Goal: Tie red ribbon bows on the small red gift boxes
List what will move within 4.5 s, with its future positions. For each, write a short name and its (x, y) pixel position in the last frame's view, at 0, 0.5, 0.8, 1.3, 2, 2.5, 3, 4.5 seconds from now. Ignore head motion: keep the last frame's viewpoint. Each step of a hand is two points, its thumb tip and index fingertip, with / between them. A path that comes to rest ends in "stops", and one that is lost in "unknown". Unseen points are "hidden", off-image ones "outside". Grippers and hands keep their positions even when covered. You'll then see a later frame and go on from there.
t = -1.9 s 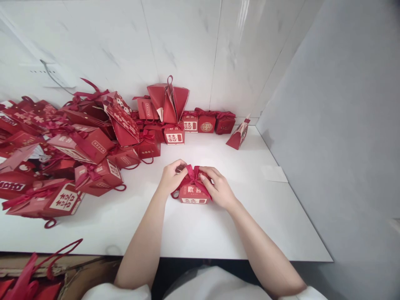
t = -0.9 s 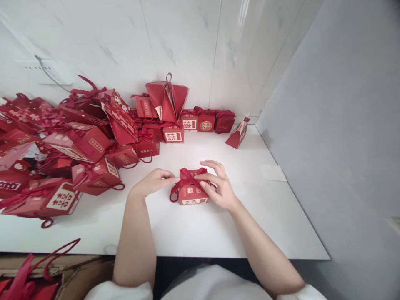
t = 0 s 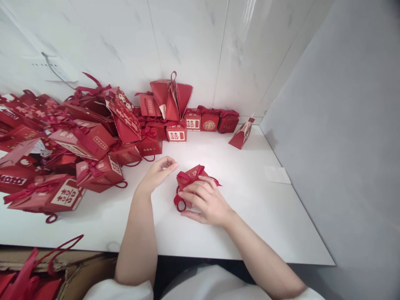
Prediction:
red gift box with ribbon bow and cord handles: (191, 182) (199, 178) (197, 183) (199, 184) (200, 184) (200, 183) (198, 178) (201, 170)
left hand: (179, 164)/(176, 169) (198, 174)/(198, 166) (199, 175)/(199, 165) (200, 177)/(199, 166) (199, 173)/(198, 164) (200, 177)/(201, 165) (191, 191)/(196, 183) (190, 168)/(191, 155)
right hand: (185, 210)/(180, 195) (191, 196)/(184, 194) (200, 193)/(194, 194) (210, 197)/(205, 195) (220, 169)/(218, 166) (218, 194)/(213, 194) (211, 186)/(210, 187) (211, 173)/(206, 168)

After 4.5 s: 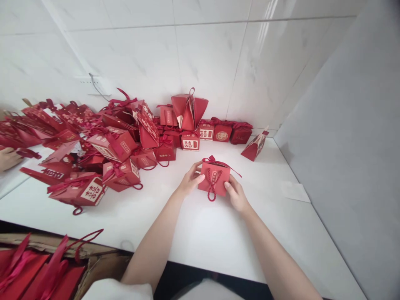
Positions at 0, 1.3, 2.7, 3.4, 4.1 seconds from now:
red gift box with ribbon bow and cord handles: (214, 178) (190, 156) (206, 173) (209, 170) (191, 161)
left hand: (203, 175)/(204, 162) (175, 158)/(189, 158) (196, 172)/(199, 161) (196, 169)/(199, 164) (181, 165)/(198, 161)
right hand: (223, 181)/(218, 176) (219, 181)/(221, 173) (218, 184)/(223, 165) (219, 180)/(222, 167) (230, 173)/(232, 167)

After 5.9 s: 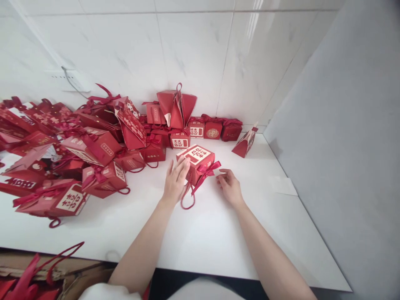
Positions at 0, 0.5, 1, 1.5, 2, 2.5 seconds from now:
red gift box with ribbon bow and cord handles: (196, 164) (196, 166) (195, 168) (200, 169) (208, 161) (195, 167)
left hand: (190, 175)/(184, 164) (180, 171)/(172, 171) (174, 169)/(173, 163) (195, 176)/(186, 161) (179, 168)/(179, 161) (177, 162)/(183, 158)
right hand: (221, 176)/(220, 172) (220, 176)/(219, 172) (219, 176)/(219, 172) (220, 178)/(219, 172) (221, 178)/(221, 172) (227, 170)/(224, 169)

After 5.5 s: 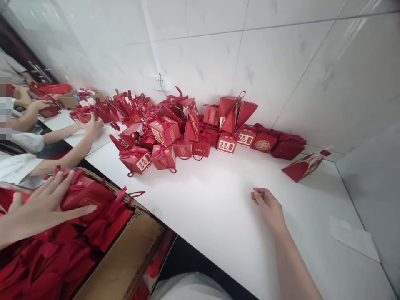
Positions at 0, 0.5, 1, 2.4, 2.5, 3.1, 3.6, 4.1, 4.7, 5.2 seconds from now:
red gift box with ribbon bow: (165, 131) (165, 131) (164, 128) (219, 193) (219, 192) (225, 198) (223, 199) (223, 199) (223, 197) (227, 193)
right hand: (255, 192)/(254, 191) (254, 190)/(252, 189) (255, 187)/(254, 184) (239, 193)/(234, 194) (237, 194)/(234, 194) (245, 183)/(231, 189) (241, 187)/(235, 198) (240, 189)/(239, 201) (248, 188)/(238, 197) (251, 190)/(239, 191)

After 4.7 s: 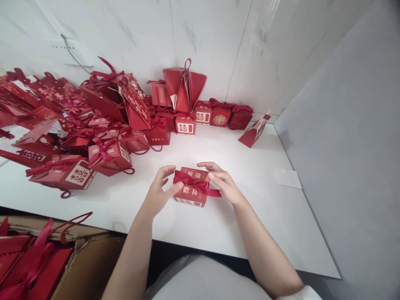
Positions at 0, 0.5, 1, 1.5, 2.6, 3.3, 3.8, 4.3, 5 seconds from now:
red gift box with ribbon bow: (191, 187) (194, 182) (189, 186) (184, 187) (189, 177) (193, 181) (195, 184) (199, 183) (204, 189)
left hand: (183, 184)/(177, 169) (192, 185)/(188, 165) (165, 173)/(173, 160) (176, 169)/(179, 165) (133, 164)/(133, 158) (186, 175)/(175, 179) (185, 181)/(183, 184) (189, 175)/(179, 183) (190, 182)/(187, 186)
right hand: (208, 173)/(201, 185) (211, 175)/(201, 179) (208, 171)/(203, 160) (209, 170)/(208, 170) (250, 176)/(261, 184) (215, 181)/(211, 174) (212, 177)/(209, 181) (216, 173)/(217, 184) (223, 186)/(219, 187)

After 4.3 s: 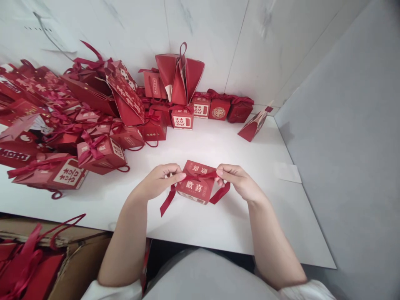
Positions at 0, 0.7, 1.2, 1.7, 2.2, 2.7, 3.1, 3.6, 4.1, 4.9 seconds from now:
red gift box with ribbon bow: (197, 182) (203, 189) (210, 183) (200, 174) (202, 177) (199, 180) (204, 175) stops
left hand: (186, 174)/(176, 182) (187, 182)/(185, 186) (198, 172)/(198, 178) (191, 161)/(194, 163) (190, 166)/(193, 172) (199, 168)/(198, 171) (199, 166)/(202, 165) (201, 169)/(198, 158) (202, 168)/(207, 168) (202, 162)/(206, 168)
right hand: (216, 171)/(217, 182) (223, 185)/(219, 186) (225, 169)/(220, 178) (217, 163)/(211, 168) (215, 163)/(210, 165) (211, 167)/(207, 166) (216, 164)/(212, 164) (208, 169)/(217, 160) (209, 170)/(212, 160) (208, 172)/(209, 173)

